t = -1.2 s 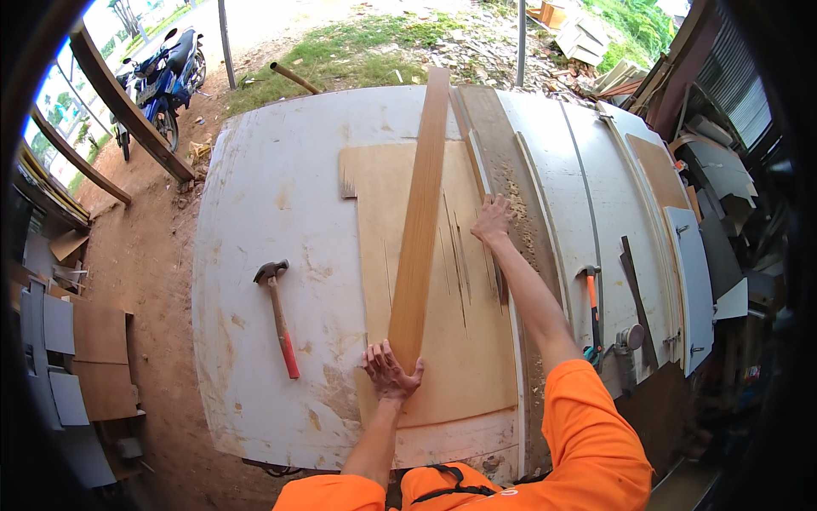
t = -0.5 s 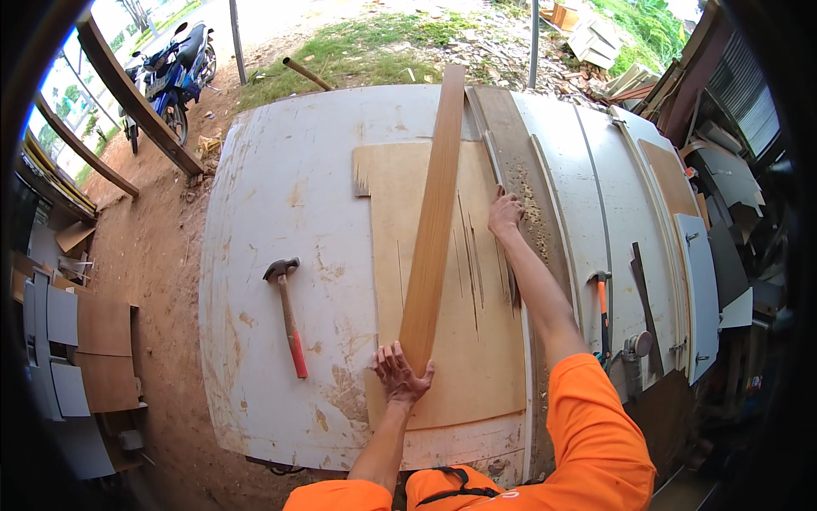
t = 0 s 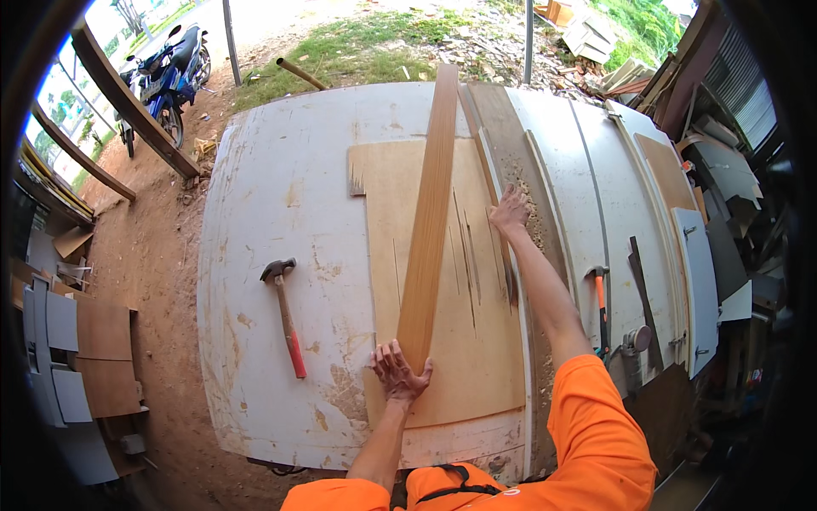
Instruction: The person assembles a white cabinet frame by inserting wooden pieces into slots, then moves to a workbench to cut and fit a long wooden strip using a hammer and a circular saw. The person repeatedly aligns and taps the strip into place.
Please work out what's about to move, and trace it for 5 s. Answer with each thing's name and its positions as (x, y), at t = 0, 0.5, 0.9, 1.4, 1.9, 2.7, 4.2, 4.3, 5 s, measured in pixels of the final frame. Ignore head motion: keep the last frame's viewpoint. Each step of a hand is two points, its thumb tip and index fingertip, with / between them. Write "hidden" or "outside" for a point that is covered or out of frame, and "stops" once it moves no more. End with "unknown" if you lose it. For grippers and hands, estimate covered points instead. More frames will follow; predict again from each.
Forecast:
long wood-grain laminate strip: (431, 211) (432, 212) (432, 213) (431, 213) (436, 200) (436, 199) (430, 208) (432, 208) (446, 269)
thin gray-brown edging strip: (495, 194) (495, 194) (495, 192) (496, 192) (492, 182) (487, 175) (619, 219) (610, 253) (610, 253)
left hand: (427, 361)/(394, 341) (428, 361)/(394, 341) (428, 362)/(395, 341) (428, 361)/(394, 341) (428, 370)/(395, 350) (428, 372)/(396, 351) (412, 364)/(385, 345) (410, 363)/(383, 345) (450, 407)/(447, 403)
right hand: (493, 209)/(513, 183) (493, 218)/(511, 184) (489, 217)/(501, 182) (491, 206)/(493, 176) (482, 152)/(475, 136) (481, 141)/(484, 125) (618, 221)/(628, 206) (610, 245)/(625, 224) (511, 442)/(512, 433)

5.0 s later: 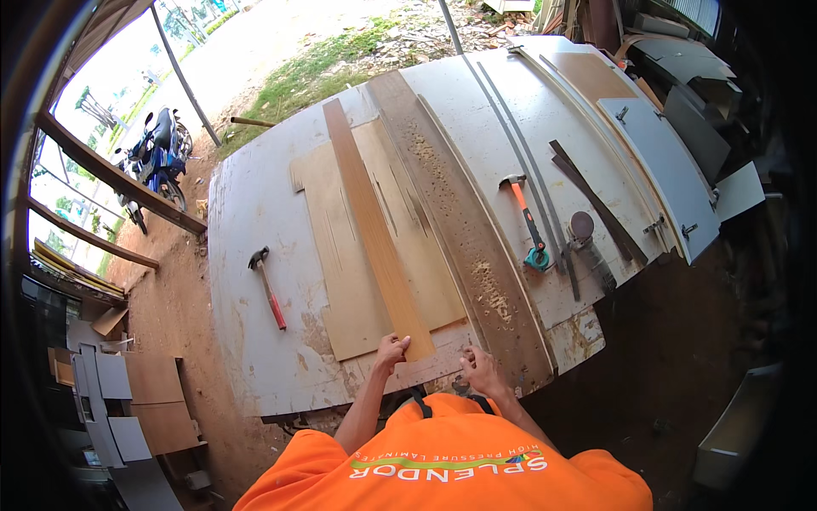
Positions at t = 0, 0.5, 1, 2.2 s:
long wood-grain laminate strip: (369, 220) (383, 263) (389, 266) (392, 274)
left hand: (409, 337)/(410, 337) (426, 381)/(430, 391) (363, 416)/(362, 422) (411, 393)/(409, 394)
right hand: (465, 358)/(469, 351) (459, 380)/(459, 383) (461, 392)/(464, 393) (464, 403)/(476, 397)

